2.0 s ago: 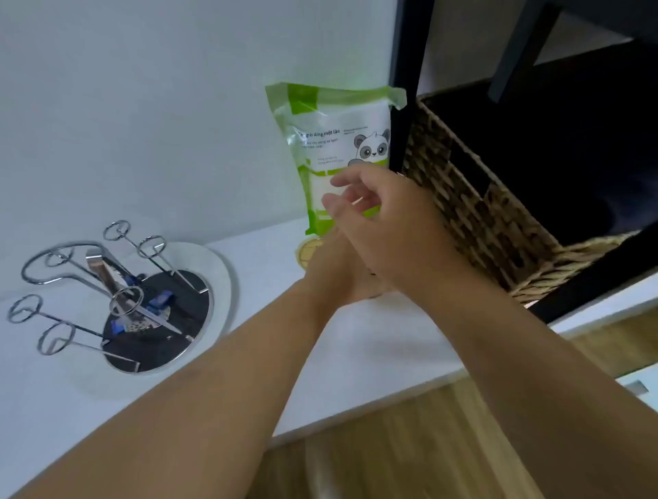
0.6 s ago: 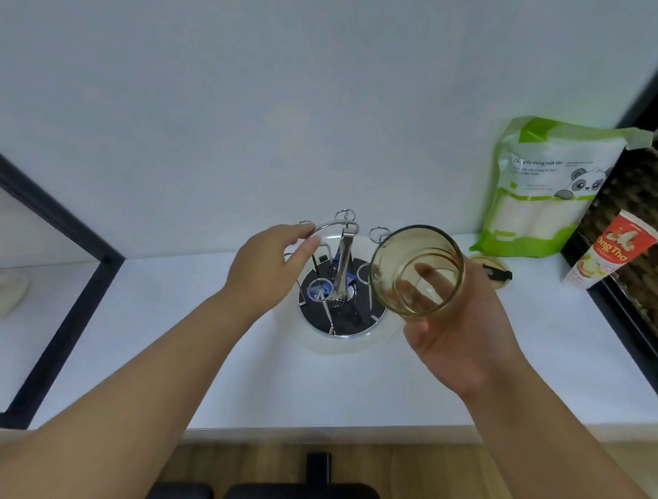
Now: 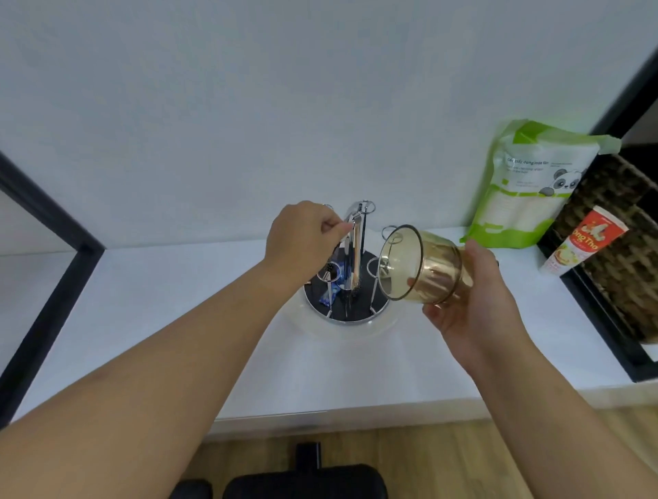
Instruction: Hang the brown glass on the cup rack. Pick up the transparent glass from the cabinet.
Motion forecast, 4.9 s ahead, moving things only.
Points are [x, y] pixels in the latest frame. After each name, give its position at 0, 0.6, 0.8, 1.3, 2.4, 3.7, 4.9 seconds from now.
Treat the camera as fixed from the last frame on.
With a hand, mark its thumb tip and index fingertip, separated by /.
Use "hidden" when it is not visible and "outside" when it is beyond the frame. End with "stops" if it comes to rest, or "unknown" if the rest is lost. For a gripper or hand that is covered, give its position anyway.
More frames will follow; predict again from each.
pale brown tinted glass: [424, 266] [394, 241] [384, 243] [367, 286] [352, 292] hidden hidden
left hand: [349, 221]/[341, 234] [312, 222]/[323, 228] [313, 252]/[321, 238] [306, 259]/[316, 243] [316, 262]/[318, 247] unknown
right hand: [460, 240]/[442, 253] [423, 196]/[429, 202] [365, 231]/[378, 195] [353, 290]/[355, 257] [367, 270]/[365, 241] unknown

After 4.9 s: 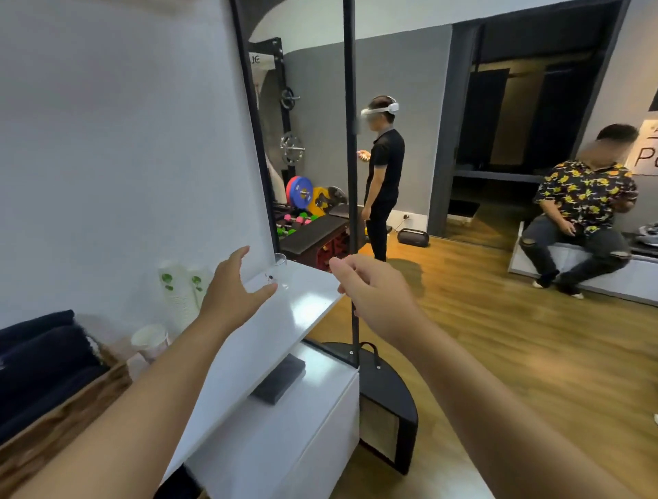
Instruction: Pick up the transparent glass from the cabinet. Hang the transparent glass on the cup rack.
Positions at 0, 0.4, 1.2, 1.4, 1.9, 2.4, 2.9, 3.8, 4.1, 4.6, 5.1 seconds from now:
transparent glass: [276, 271] [276, 271] [278, 259] [288, 235] [256, 234] outside hidden hidden hidden hidden hidden
left hand: [276, 283]/[248, 247] [302, 280]/[262, 255] [294, 257]/[267, 240] [303, 232]/[272, 210] [286, 230]/[233, 181] unknown
right hand: [333, 255]/[329, 275] [337, 240]/[329, 247] [312, 242]/[308, 245] [321, 240]/[316, 249] [268, 225]/[244, 240] outside unknown

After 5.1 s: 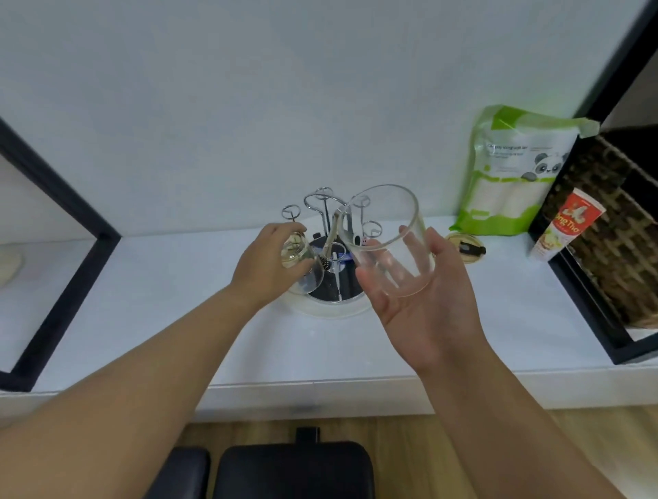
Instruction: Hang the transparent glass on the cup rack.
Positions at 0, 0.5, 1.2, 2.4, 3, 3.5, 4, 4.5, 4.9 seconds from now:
pale brown tinted glass: [300, 262] [294, 257] [296, 258] [298, 261] [298, 262] [288, 236] [298, 215] [306, 206] hidden
transparent glass: [389, 241] [332, 239] [300, 242] [307, 267] [320, 260] [306, 250] [306, 250] [306, 250] hidden
left hand: [311, 261]/[304, 231] [304, 257]/[301, 227] [307, 265]/[302, 226] [307, 270]/[304, 228] [309, 272]/[300, 228] [294, 252]/[292, 211] [287, 228]/[305, 192] [299, 184]/[310, 165] outside
right hand: [417, 230]/[393, 229] [390, 229]/[370, 229] [321, 236]/[316, 192] [324, 273]/[325, 231] [339, 274]/[342, 228] [343, 287]/[348, 233] [345, 297]/[348, 245] [379, 241]/[372, 204] unknown

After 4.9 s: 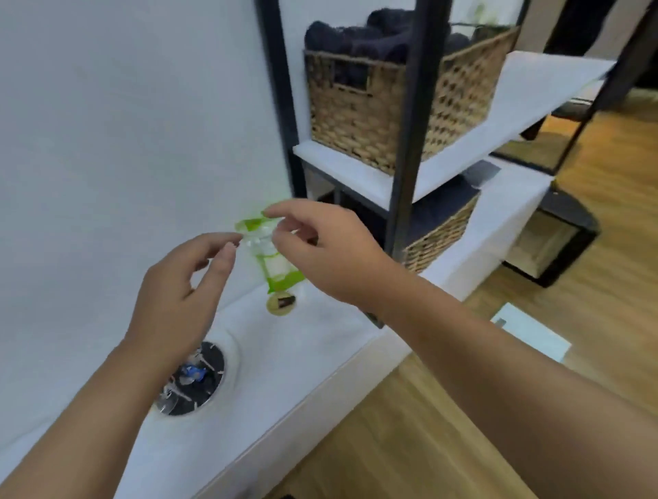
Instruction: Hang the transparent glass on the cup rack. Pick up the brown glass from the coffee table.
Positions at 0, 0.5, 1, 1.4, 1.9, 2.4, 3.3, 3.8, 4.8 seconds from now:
left hand: [227, 246]/[244, 238] outside unknown
right hand: [279, 231]/[265, 212] outside unknown

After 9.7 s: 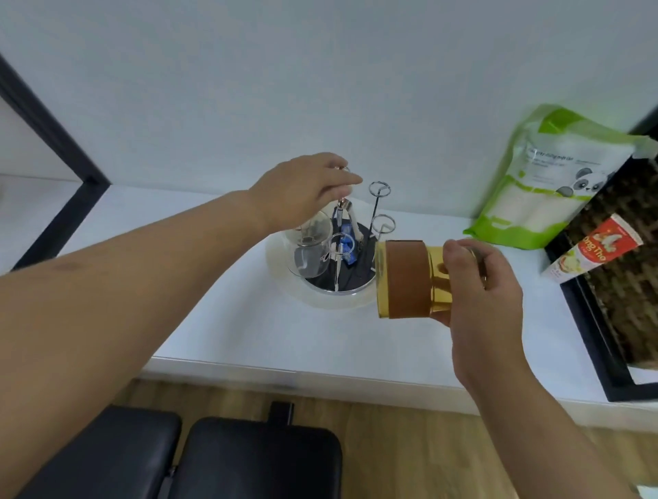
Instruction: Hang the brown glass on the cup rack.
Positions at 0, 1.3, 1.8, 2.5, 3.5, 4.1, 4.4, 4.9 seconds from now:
pale brown tinted glass: [301, 196] [301, 196] [301, 196] hidden [298, 228] [297, 214] [295, 204] [295, 204]
transparent glass: [311, 245] [311, 245] [311, 245] [311, 245] [311, 245] [311, 245] [311, 245] [324, 249]
amber glass with brown sleeve: [419, 280] [360, 237] [344, 251] [364, 251] [382, 218] [385, 229] stops
left hand: [347, 186]/[360, 181] [352, 174]/[363, 167] [347, 162]/[357, 167] [346, 168]/[359, 168] [297, 216]/[297, 191] [296, 204]/[302, 185] [312, 208]/[314, 188] [335, 266]/[335, 212]
right hand: [455, 246]/[450, 245] [338, 233]/[356, 190] [322, 256]/[353, 175] [342, 252]/[375, 173] [384, 227]/[375, 174] [395, 232]/[381, 199] stops

